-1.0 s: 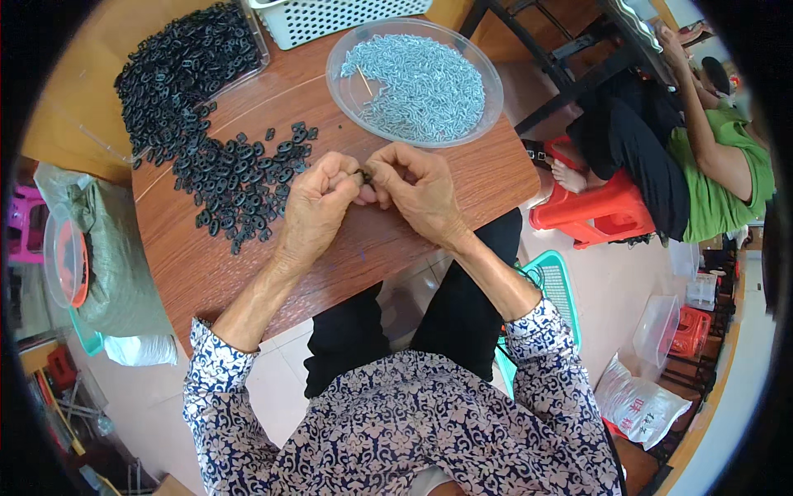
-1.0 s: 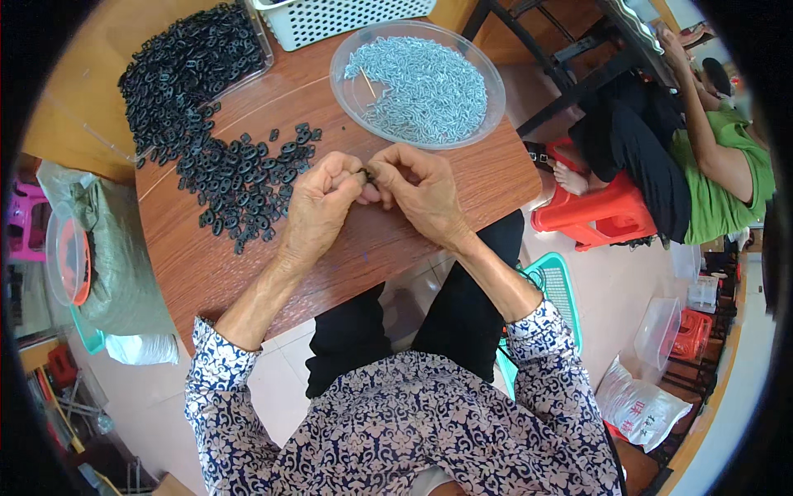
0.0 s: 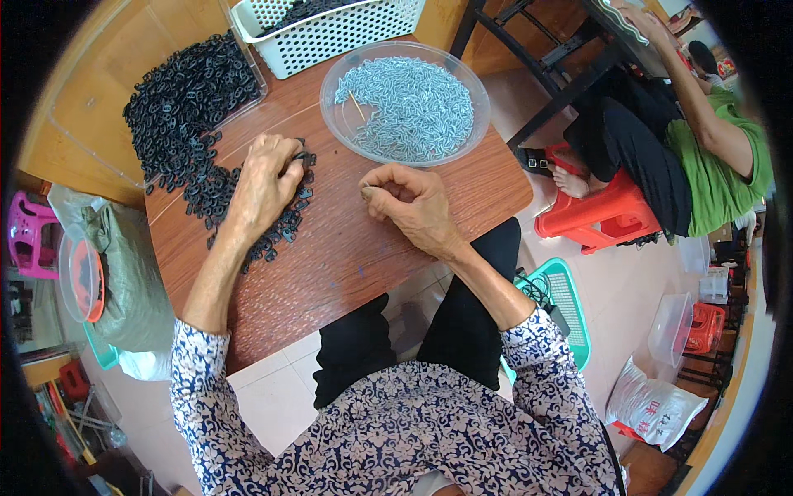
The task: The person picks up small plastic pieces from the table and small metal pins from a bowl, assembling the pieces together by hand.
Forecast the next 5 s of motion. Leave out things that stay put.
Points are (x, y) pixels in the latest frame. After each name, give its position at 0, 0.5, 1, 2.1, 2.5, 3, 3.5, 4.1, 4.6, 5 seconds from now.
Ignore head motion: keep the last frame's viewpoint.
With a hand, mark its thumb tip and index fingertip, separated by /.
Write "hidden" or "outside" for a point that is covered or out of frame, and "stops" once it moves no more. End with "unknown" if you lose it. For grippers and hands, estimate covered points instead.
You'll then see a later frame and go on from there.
black oval plastic piece: (299, 156) (356, 184) (347, 200) (344, 178) (346, 182) (352, 186) (357, 182) (351, 191) (352, 187) (353, 183)
left hand: (293, 168)/(295, 155) (344, 184)/(358, 187) (343, 183)/(352, 178) (335, 185)/(346, 177) (331, 182)/(345, 189) (342, 187)/(350, 198) (349, 183)/(358, 203) (337, 184)/(350, 204) (340, 182)/(355, 199) (341, 183)/(357, 199)
right hand: (365, 196)/(361, 195) (372, 179)/(360, 178) (367, 185)/(358, 182) (366, 189)/(357, 177) (363, 196)/(359, 186) (363, 195)/(356, 176) (361, 198)/(353, 174) (350, 210)/(346, 176) (353, 206)/(350, 174) (361, 198)/(353, 169)

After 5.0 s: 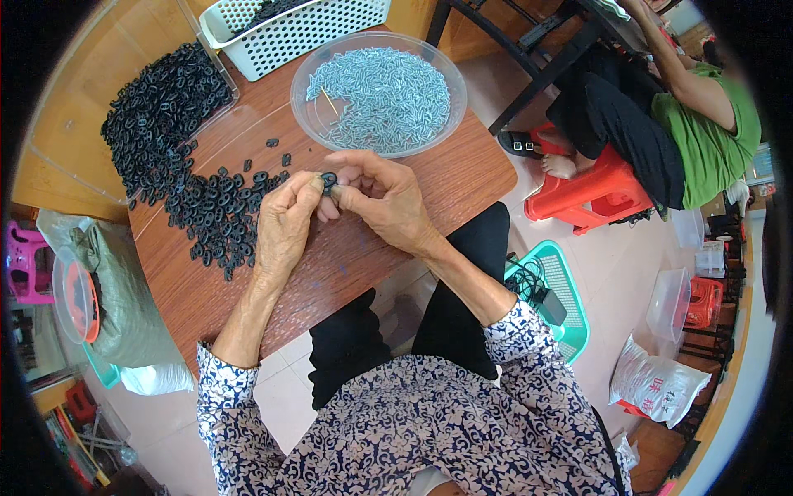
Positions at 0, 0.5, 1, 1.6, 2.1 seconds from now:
left hand: (316, 181)/(334, 196) (318, 181)/(332, 203) (316, 185)/(324, 206) stops
right hand: (338, 194)/(327, 165) (339, 195)/(329, 167) (330, 206)/(322, 175) (327, 203)/(328, 183) (327, 199)/(322, 175)

